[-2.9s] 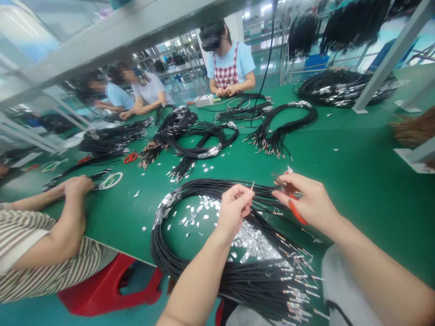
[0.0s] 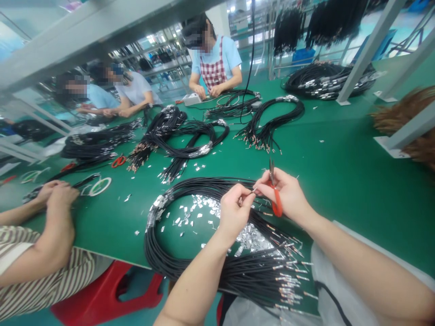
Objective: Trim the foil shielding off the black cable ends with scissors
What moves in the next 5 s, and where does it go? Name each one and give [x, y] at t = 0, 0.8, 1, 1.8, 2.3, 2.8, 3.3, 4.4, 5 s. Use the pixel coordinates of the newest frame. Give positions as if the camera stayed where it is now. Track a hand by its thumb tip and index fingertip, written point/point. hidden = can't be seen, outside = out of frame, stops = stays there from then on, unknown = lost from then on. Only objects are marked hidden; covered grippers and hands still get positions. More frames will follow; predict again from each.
red-handled scissors: [275, 194] [274, 203] [271, 204] [279, 201] [260, 204] [273, 219] [263, 204] [262, 209] [272, 202]
black cable with foil end: [249, 194] [242, 189] [242, 189] [242, 188] [247, 209] [250, 211] [249, 209] [249, 206] [255, 207]
left hand: [253, 194]/[251, 201] [245, 186]/[243, 190] unknown
right hand: [255, 186]/[263, 184] [255, 195]/[263, 191] [253, 199]/[262, 194] [259, 193]/[261, 189] [255, 210]/[258, 215] [268, 211]/[264, 214] [263, 208]/[262, 217] [264, 208]/[261, 217] [261, 210]/[265, 199]

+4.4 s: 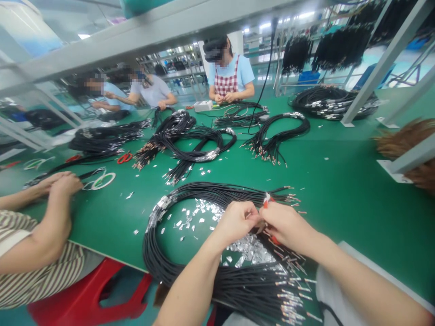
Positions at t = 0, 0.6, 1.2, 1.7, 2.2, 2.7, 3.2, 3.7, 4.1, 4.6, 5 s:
red-handled scissors: [267, 220] [278, 214] [283, 212] [275, 210] [274, 207] [270, 214] [277, 221] [273, 225] [273, 224] [265, 225] [269, 222]
black cable with foil end: [254, 216] [262, 217] [256, 207] [252, 198] [222, 200] [223, 198] [224, 195] [222, 196] [224, 198] hidden hidden
black cable with foil end: hidden hidden hidden hidden hidden [256, 204] [245, 202] [245, 197] [247, 197] [253, 212] [256, 212]
left hand: [255, 218]/[254, 223] [266, 219]/[268, 223] [259, 207]/[257, 214] [253, 197]/[253, 202] [241, 189]/[242, 191] [257, 198]/[255, 203] [249, 193]/[246, 199] [246, 192]/[245, 197] [248, 194]/[246, 200] [263, 214]/[264, 210] [260, 216]/[261, 212]
right hand: [270, 220]/[266, 228] [268, 221]/[271, 210] [268, 205]/[271, 205] [258, 206]/[268, 202] [258, 206]/[270, 201] [253, 213]/[263, 207] [257, 216]/[260, 217] [254, 219]/[258, 229] [255, 216]/[258, 227] [271, 224]/[257, 226] [265, 215]/[259, 214]

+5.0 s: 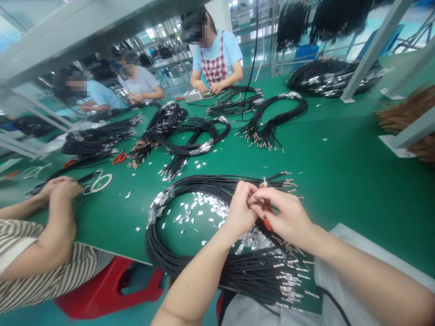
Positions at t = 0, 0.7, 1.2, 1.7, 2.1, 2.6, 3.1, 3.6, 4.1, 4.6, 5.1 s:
red-handled scissors: [264, 210] [277, 191] [274, 194] [273, 205] [274, 205] [277, 204] [265, 198] [266, 202] [279, 199] [270, 210] [270, 213]
black cable with foil end: [251, 201] [258, 193] [257, 191] [247, 185] [246, 185] [244, 185] [251, 199] [252, 205] [258, 208] [252, 207] [251, 208]
left hand: [256, 204]/[257, 201] [258, 193]/[258, 198] [256, 190]/[255, 196] [250, 186]/[248, 188] unknown
right hand: [260, 203]/[253, 202] [262, 186]/[267, 183] [265, 187]/[263, 185] [255, 199]/[261, 192] [256, 199]/[261, 192] [259, 198]/[263, 193] [266, 199]/[256, 201] [261, 207]/[262, 212] [264, 205]/[269, 196] [268, 208]/[265, 216] [269, 207]/[265, 217]

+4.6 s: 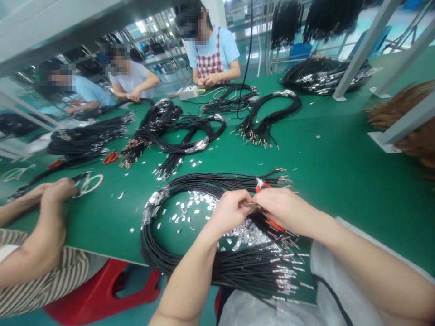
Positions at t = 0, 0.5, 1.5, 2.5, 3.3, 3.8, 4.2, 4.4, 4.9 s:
red-handled scissors: [266, 206] [266, 209] [274, 198] [284, 178] [277, 192] [254, 195] [253, 196] [252, 200] [255, 194]
black cable with foil end: [249, 204] [248, 205] [255, 207] [254, 197] [248, 185] hidden hidden hidden hidden
left hand: [252, 206]/[249, 211] [250, 207]/[247, 211] [259, 208]/[261, 212] [257, 197]/[254, 200] [249, 185]/[247, 192] [245, 184]/[241, 188] [239, 182]/[238, 182] [241, 183]/[239, 181] [243, 182]/[243, 190]
right hand: [265, 204]/[261, 212] [265, 204]/[262, 213] [261, 210]/[264, 199] [266, 176]/[278, 174] [256, 185]/[265, 183] [237, 195]/[248, 187] [243, 191]/[252, 189] [243, 193]/[253, 192] [242, 190]/[254, 185]

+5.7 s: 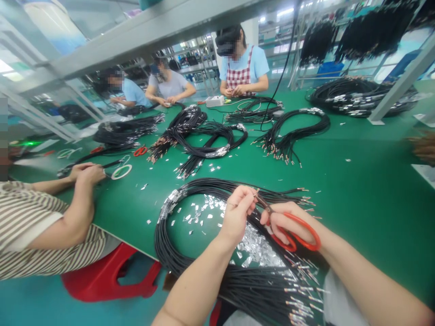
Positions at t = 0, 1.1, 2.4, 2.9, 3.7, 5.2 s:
red-handled scissors: [282, 223] [312, 196] [295, 203] [292, 207] [285, 222] [301, 218]
black cable with foil end: [255, 195] [263, 196] [276, 210] [272, 205] [263, 198] [278, 221]
left hand: [255, 192]/[254, 199] [265, 194]/[263, 196] [277, 210]/[272, 213] [274, 203]/[272, 207] [266, 201]/[262, 202] [273, 222]/[280, 224]
right hand: [266, 215]/[265, 227] [302, 194]/[301, 189] [279, 200]/[283, 193] [280, 200]/[280, 197] [270, 214]/[275, 206] [283, 221]/[287, 209]

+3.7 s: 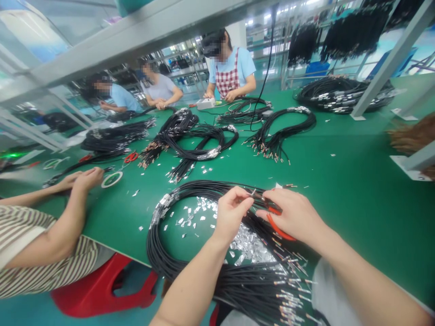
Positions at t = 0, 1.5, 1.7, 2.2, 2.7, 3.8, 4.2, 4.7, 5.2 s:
red-handled scissors: [273, 217] [285, 212] [286, 221] [277, 220] [280, 207] [268, 221] [268, 217] [272, 223] [272, 226]
black cable with foil end: [250, 196] [264, 217] [233, 190] [259, 206] [257, 205] hidden hidden hidden hidden
black cable with foil end: hidden hidden hidden hidden hidden [252, 208] [253, 205] [244, 199] [244, 202]
left hand: [253, 198]/[249, 200] [260, 218]/[267, 219] [241, 195]/[242, 196] [261, 207]/[261, 212] [258, 207]/[258, 209] [254, 198]/[252, 200] [254, 202]/[251, 205] [243, 199]/[240, 200] [243, 201]/[240, 203]
right hand: [258, 211]/[263, 203] [269, 217]/[273, 205] [266, 224]/[274, 212] [270, 209]/[275, 212] [262, 199]/[276, 195] [252, 211]/[264, 211] [254, 207]/[265, 207] [251, 222]/[259, 230] [254, 218]/[257, 231]

